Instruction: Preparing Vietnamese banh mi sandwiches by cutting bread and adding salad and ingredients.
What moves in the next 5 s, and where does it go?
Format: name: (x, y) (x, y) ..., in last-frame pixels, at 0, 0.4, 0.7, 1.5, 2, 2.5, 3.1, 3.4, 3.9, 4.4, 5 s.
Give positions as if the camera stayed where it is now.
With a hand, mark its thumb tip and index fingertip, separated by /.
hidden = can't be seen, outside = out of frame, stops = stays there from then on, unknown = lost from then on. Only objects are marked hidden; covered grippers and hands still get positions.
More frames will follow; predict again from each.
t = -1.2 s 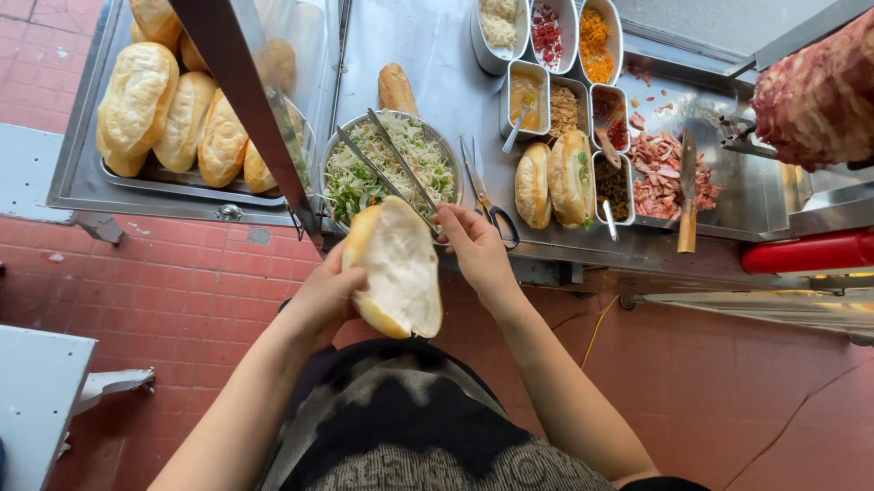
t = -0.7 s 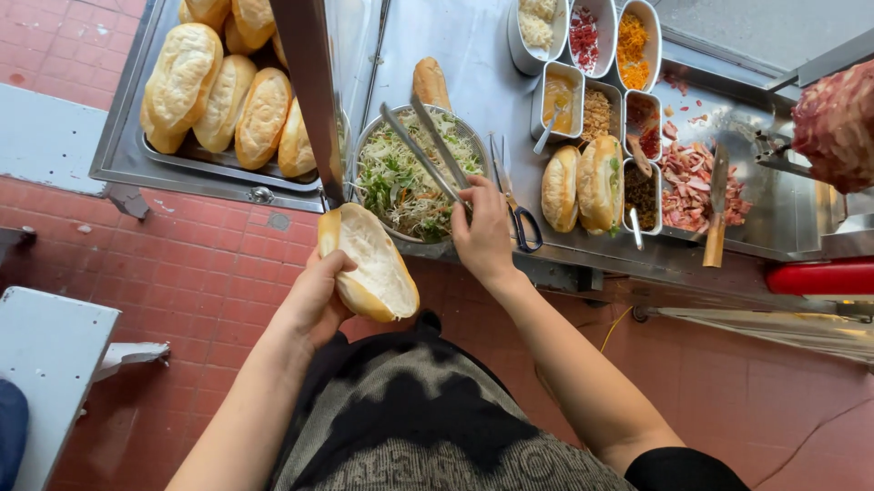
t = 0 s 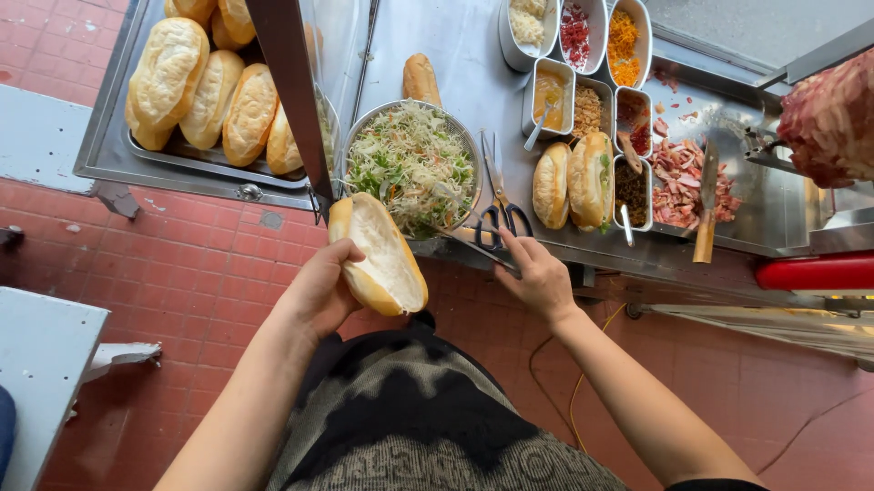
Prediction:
split bread roll: (377, 255) (385, 254) (385, 257) (388, 261) (389, 261) (405, 222) (426, 173) (423, 171) (399, 157) (423, 174) (399, 167)
metal tongs: (471, 243) (458, 214) (469, 190) (431, 199) (438, 197) (458, 184) (466, 193) (459, 194) (474, 236) (458, 199) (485, 194)
clump of shredded salad: hidden hidden hidden hidden hidden (433, 139) (443, 154) (429, 155) (400, 150) (424, 170) (400, 167)
left hand: (359, 254)/(373, 243) (368, 254)/(383, 241) (367, 257)/(384, 242) (370, 259)/(391, 245) (371, 261)/(392, 245) (387, 217)/(399, 199) (412, 194)/(395, 130) (402, 192)/(399, 137) (381, 173)/(393, 132) (403, 199)/(393, 144) (377, 182)/(383, 138)
right hand: (498, 266)/(501, 226) (478, 246)/(484, 216) (483, 230)/(492, 202) (438, 235)/(455, 205) (441, 237)/(462, 203) (465, 227)/(473, 203) (469, 242)/(486, 208) (472, 260)/(493, 214) (490, 283)/(502, 243) (470, 248)/(484, 205) (493, 252)/(511, 215)

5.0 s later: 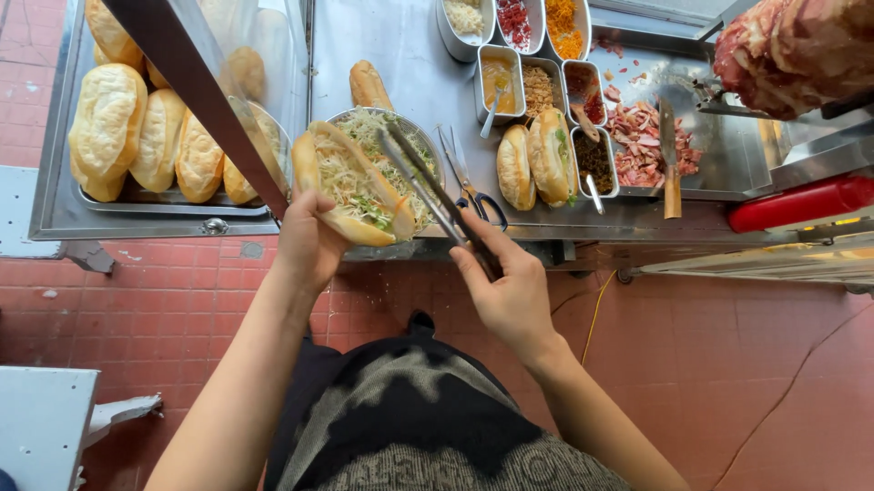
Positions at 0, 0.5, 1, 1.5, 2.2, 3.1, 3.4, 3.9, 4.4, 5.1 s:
split bread roll: (351, 184) (354, 205) (359, 192) (360, 174) (369, 170) (366, 168) (370, 184) (356, 188) (335, 217) (338, 236)
metal tongs: (437, 198) (441, 201) (433, 188) (434, 220) (429, 225) (432, 238) (436, 206) (425, 212) (457, 187) (390, 201)
clump of shredded salad: (352, 184) (353, 203) (358, 188) (359, 171) (365, 165) (366, 161) (381, 192) hidden hidden hidden
left hand: (330, 204)/(331, 158) (331, 220)/(342, 186) (339, 201)/(358, 172) (337, 184)/(361, 150) (321, 157)/(363, 134) (322, 156)/(357, 139) (335, 171)/(360, 150) (331, 179)/(324, 158) (320, 208)/(337, 193) (332, 225)/(354, 217)
right hand: (455, 253)/(466, 214) (450, 230)/(462, 205) (456, 240)/(459, 205) (458, 272)/(468, 226) (453, 275)/(462, 234) (457, 279)/(459, 242) (452, 259)/(463, 221) (439, 257)/(448, 217) (468, 231)/(485, 202) (458, 232)/(474, 218)

